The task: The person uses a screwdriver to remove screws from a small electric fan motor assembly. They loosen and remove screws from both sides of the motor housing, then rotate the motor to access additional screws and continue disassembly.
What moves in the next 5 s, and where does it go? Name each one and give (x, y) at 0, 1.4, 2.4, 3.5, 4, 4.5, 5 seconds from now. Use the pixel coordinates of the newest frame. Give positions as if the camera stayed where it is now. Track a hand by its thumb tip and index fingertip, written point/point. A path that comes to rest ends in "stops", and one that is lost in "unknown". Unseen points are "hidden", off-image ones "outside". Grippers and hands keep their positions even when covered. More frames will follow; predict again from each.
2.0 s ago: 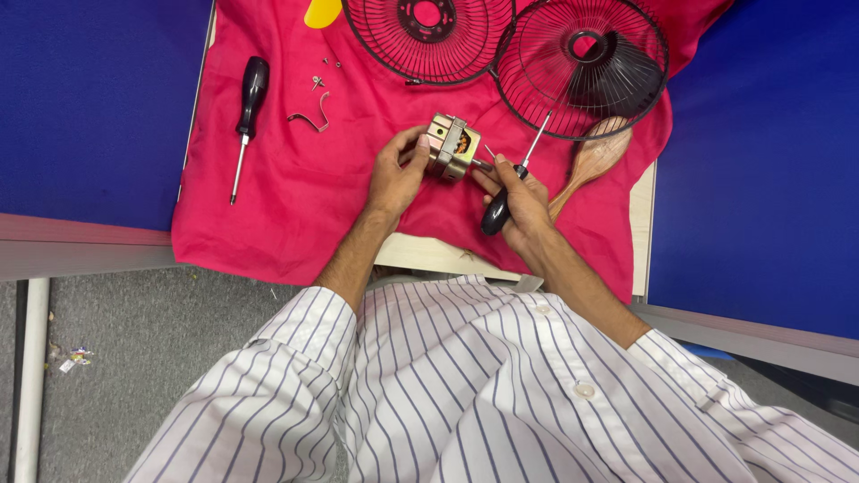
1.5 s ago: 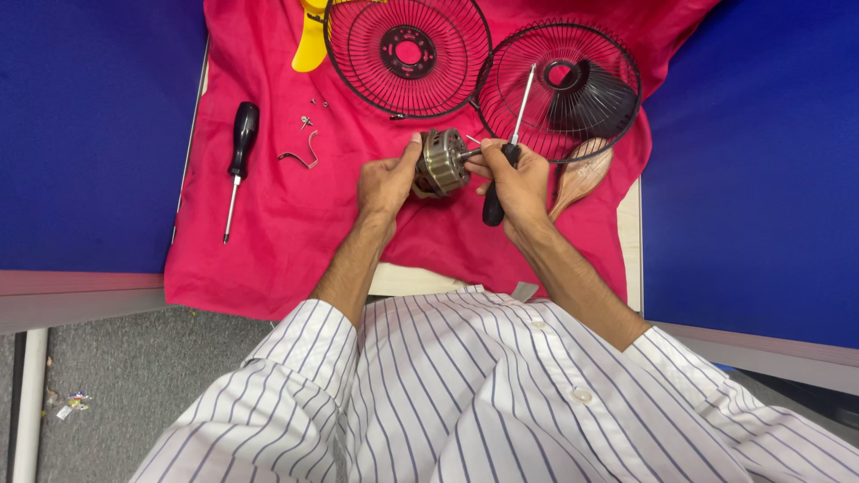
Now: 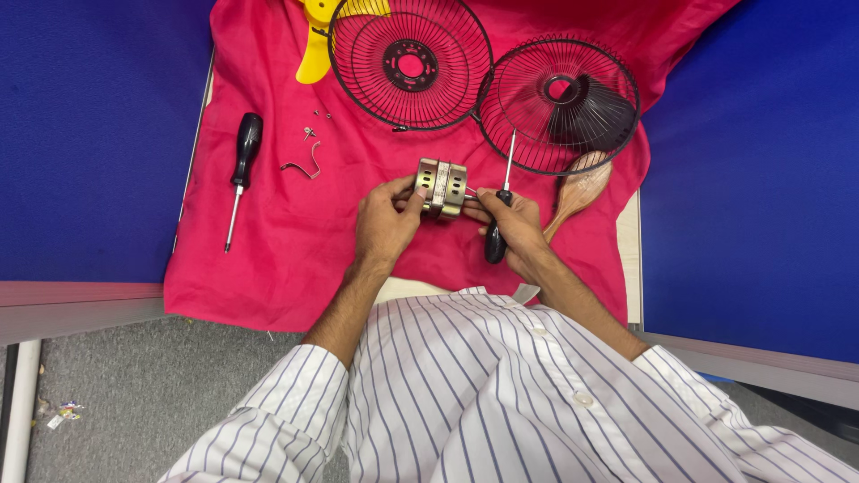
metal fan motor: (440, 188) (453, 173) (453, 168) (444, 167) (449, 167) (452, 171) (446, 166)
black-handled screwdriver: (502, 204) (530, 204) (499, 199) (475, 219) stops
long thin screw: (471, 197) (493, 190) (463, 189) hidden hidden hidden hidden
left hand: (422, 191)/(417, 175) (434, 182)/(425, 177) (451, 200)/(449, 189) (373, 150)/(370, 142) (333, 113)/(326, 101) (351, 109)/(342, 112) (423, 174)/(419, 169)
right hand: (482, 191)/(475, 193) (507, 189)/(503, 189) (476, 187)/(472, 188) (455, 214)/(450, 185) stops

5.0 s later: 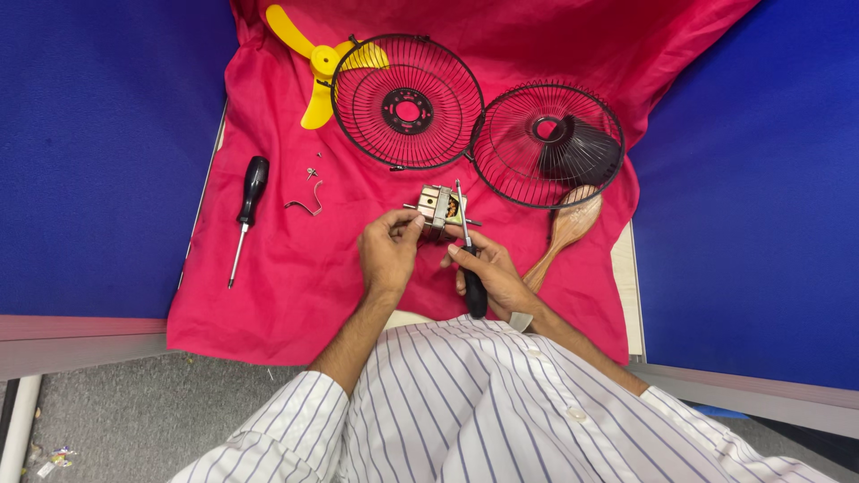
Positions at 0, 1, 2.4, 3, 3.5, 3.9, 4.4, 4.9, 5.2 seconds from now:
black-handled screwdriver: (470, 255) (466, 255) (476, 258) (489, 265) (490, 266) (490, 267) (490, 267) (490, 268) (496, 259)
left hand: (419, 218)/(416, 214) (415, 220)/(411, 208) (431, 225)/(424, 218) (423, 219)/(413, 226) stops
right hand: (454, 250)/(445, 229) (450, 250)/(443, 227) (460, 255)/(453, 230) (483, 283)/(485, 257) (487, 284)/(490, 263) (486, 285)/(488, 263) (486, 285)/(487, 264) (486, 284)/(488, 262) (496, 273)/(495, 252)

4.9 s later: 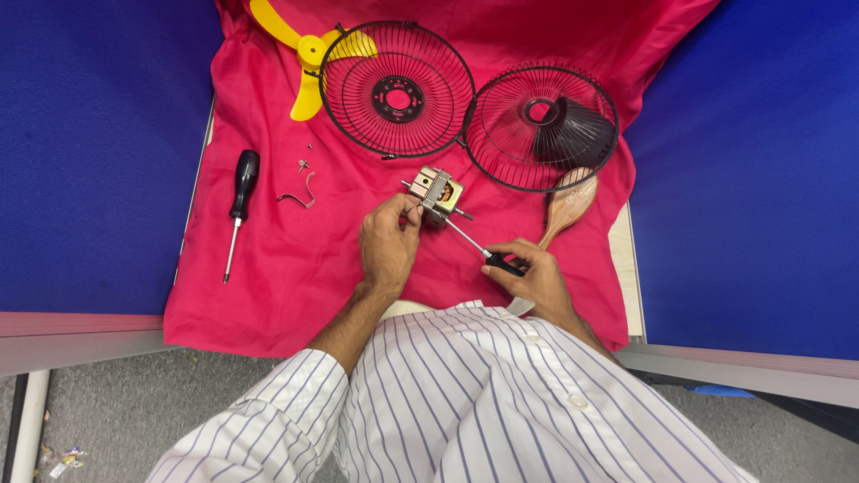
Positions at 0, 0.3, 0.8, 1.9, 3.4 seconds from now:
black-handled screwdriver: (489, 255) (494, 246) (496, 249) (492, 249) (509, 244)
right hand: (485, 271)/(487, 249) (495, 260)/(493, 240) (492, 266)/(501, 244) (497, 258)/(495, 251) (548, 236)/(547, 235)

